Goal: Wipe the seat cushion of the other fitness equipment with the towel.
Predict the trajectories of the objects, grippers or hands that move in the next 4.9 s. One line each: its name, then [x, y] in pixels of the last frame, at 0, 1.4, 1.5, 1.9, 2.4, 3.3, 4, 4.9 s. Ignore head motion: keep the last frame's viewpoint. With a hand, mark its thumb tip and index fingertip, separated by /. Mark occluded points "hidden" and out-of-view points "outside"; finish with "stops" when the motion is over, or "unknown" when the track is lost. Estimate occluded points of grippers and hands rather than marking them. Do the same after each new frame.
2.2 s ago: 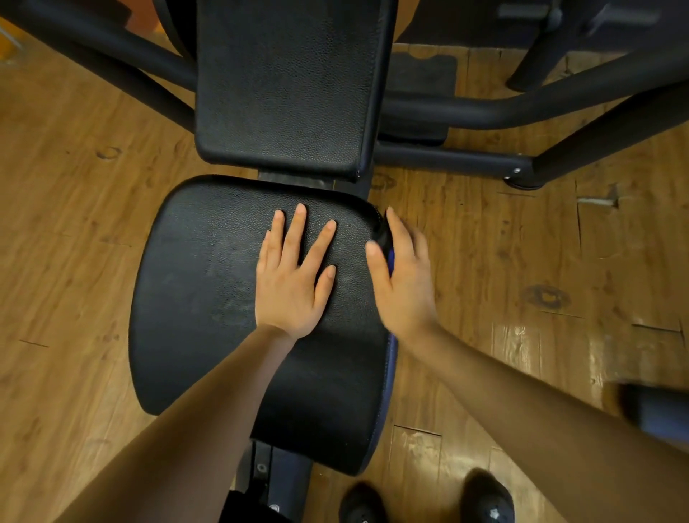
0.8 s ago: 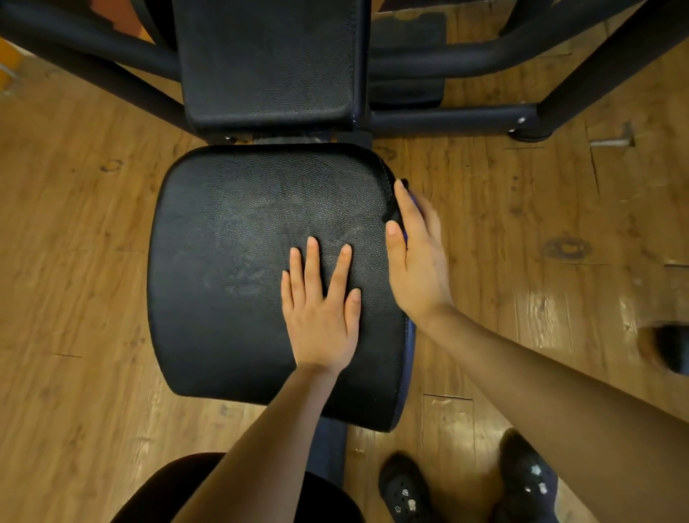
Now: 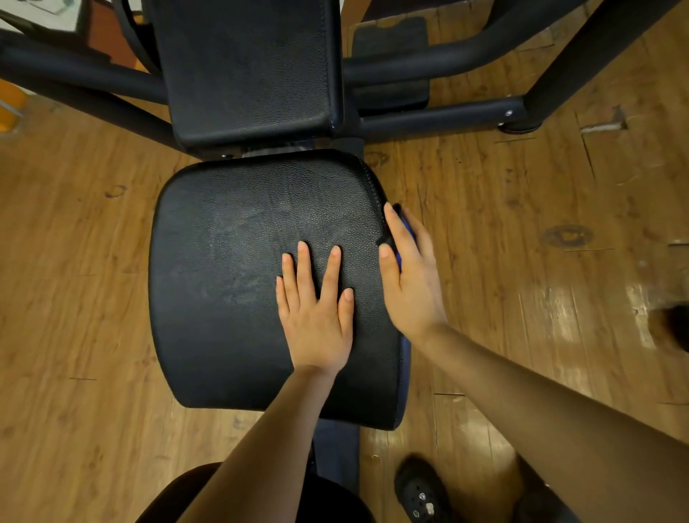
blue towel: [399, 237] [409, 344] [407, 368] [406, 338] [404, 400] [409, 411] [251, 226] [246, 199]
left hand: [345, 285]/[330, 249] [352, 319]/[339, 280] [351, 319]/[339, 281] [349, 320]/[338, 281] [348, 359]/[339, 320] [341, 388]/[332, 348] [218, 272]/[196, 248] [221, 268]/[203, 246]
right hand: [386, 246]/[392, 206] [397, 339]/[416, 300] [391, 356]/[417, 321] [391, 329]/[412, 289] [390, 384]/[416, 351] [389, 402]/[418, 366] [233, 239]/[223, 185] [242, 235]/[225, 202]

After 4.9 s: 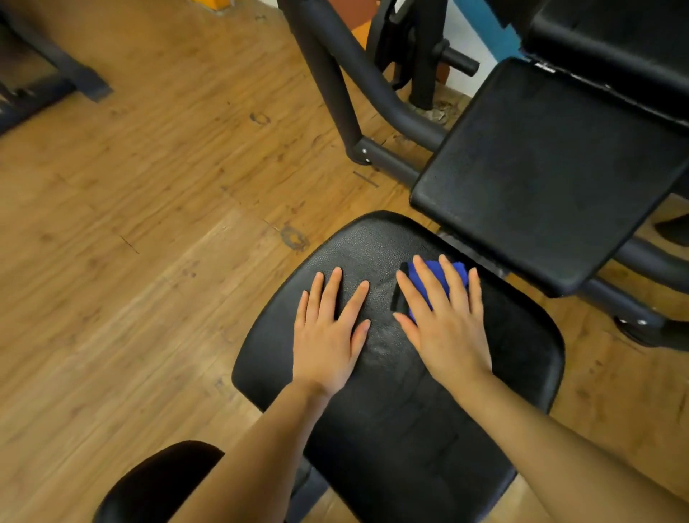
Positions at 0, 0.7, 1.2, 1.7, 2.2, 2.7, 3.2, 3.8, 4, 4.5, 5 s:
blue towel: [431, 284] [443, 297] [396, 300] [345, 252] [343, 247] [362, 225] [361, 222] [306, 273] [329, 252] [319, 274] [313, 270]
left hand: [363, 317]/[359, 282] [449, 328]/[443, 277] [396, 318]/[403, 273] [343, 266]/[350, 218] [329, 256]/[353, 217] [365, 234]/[379, 211] [359, 222]/[367, 184] [305, 276]/[309, 247] [329, 251]/[335, 226] [315, 278]/[320, 247] [311, 273]/[317, 241]
right hand: [403, 307]/[409, 269] [479, 324]/[472, 285] [475, 328]/[472, 292] [385, 290]/[399, 249] [381, 283]/[410, 248] stops

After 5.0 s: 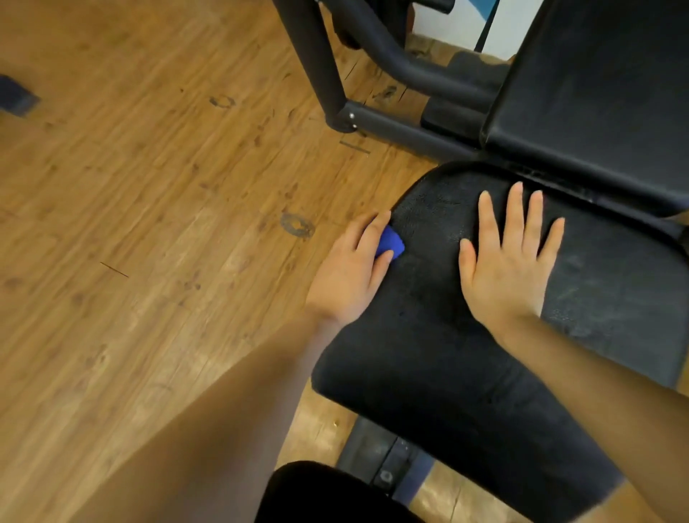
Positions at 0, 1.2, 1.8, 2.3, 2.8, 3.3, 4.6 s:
blue towel: [388, 244] [358, 277] [327, 361] [327, 352] [298, 366] [285, 389] outside
left hand: [388, 247]/[383, 210] [365, 288]/[356, 245] [339, 359]/[318, 317] [340, 357]/[316, 307] [304, 362]/[278, 329] [296, 399]/[248, 358] outside
right hand: [467, 240]/[491, 196] [424, 324]/[432, 280] [423, 324]/[432, 279] [423, 324]/[433, 280] [416, 330]/[415, 283] [376, 375]/[357, 330] outside

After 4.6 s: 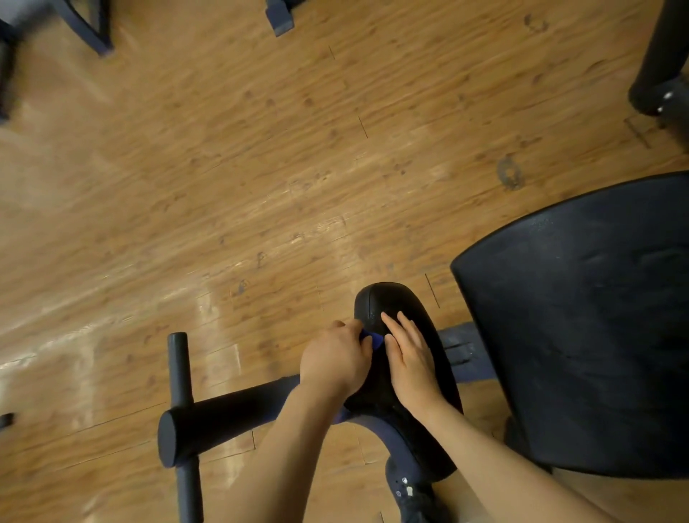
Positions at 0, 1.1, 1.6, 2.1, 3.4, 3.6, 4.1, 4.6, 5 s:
blue towel: [371, 341] [345, 361] [350, 352] [390, 338] [363, 302] [366, 293] [377, 306] [392, 308] [399, 340]
left hand: [366, 328]/[361, 327] [354, 382]/[345, 349] [367, 377]/[354, 354] [393, 332]/[382, 324] [387, 312]/[375, 281] [394, 307]/[385, 276] [405, 332]/[405, 308] [405, 340]/[418, 319] [395, 354]/[413, 341]
right hand: [389, 334]/[382, 311] [394, 335]/[390, 314] [405, 345]/[402, 321] [406, 346]/[402, 321] [425, 334]/[427, 313] [422, 335]/[424, 316] [416, 343]/[419, 322] [424, 347]/[428, 326] [428, 352]/[432, 332]

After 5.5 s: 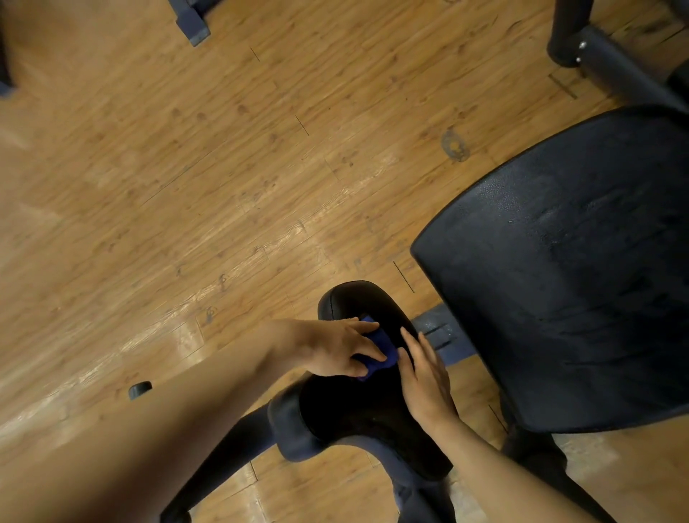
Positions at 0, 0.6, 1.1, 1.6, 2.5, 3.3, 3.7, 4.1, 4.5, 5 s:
blue towel: [376, 346] [388, 313] [379, 317] [375, 309] [385, 322] [387, 337] [407, 326] [390, 348] [408, 335] [393, 353]
left hand: [367, 365]/[387, 353] [390, 329]/[402, 313] [372, 331]/[387, 314] [369, 327]/[383, 312] [373, 332]/[387, 325] [372, 340]/[387, 334] [402, 339]/[415, 326] [375, 356]/[391, 346] [404, 344]/[417, 331] [380, 358]/[395, 350]
right hand: [402, 348]/[402, 326] [402, 348]/[402, 326] [409, 365]/[408, 340] [406, 365]/[408, 341] [407, 364]/[408, 342] [422, 395]/[431, 376] [424, 398]/[431, 373] [424, 400]/[428, 374] [429, 403]/[432, 372] [423, 399]/[431, 373]

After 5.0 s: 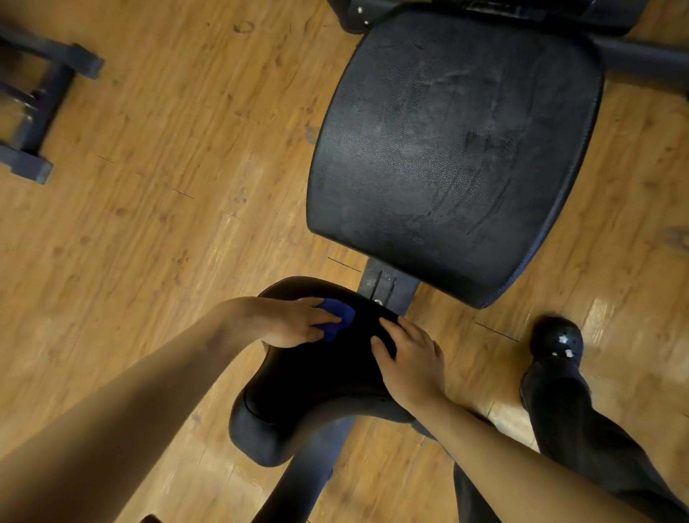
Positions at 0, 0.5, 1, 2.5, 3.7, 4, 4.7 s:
blue towel: [334, 318] [354, 297] [345, 323] [347, 335] [313, 366] [329, 352] [336, 356]
left hand: [322, 328]/[337, 315] [349, 309]/[361, 294] [340, 333]/[354, 317] [336, 343]/[357, 332] [303, 389]/[337, 359] [327, 375]/[351, 348] [335, 384]/[362, 353]
right hand: [378, 337]/[379, 315] [377, 336]/[379, 314] [384, 342]/[393, 324] stops

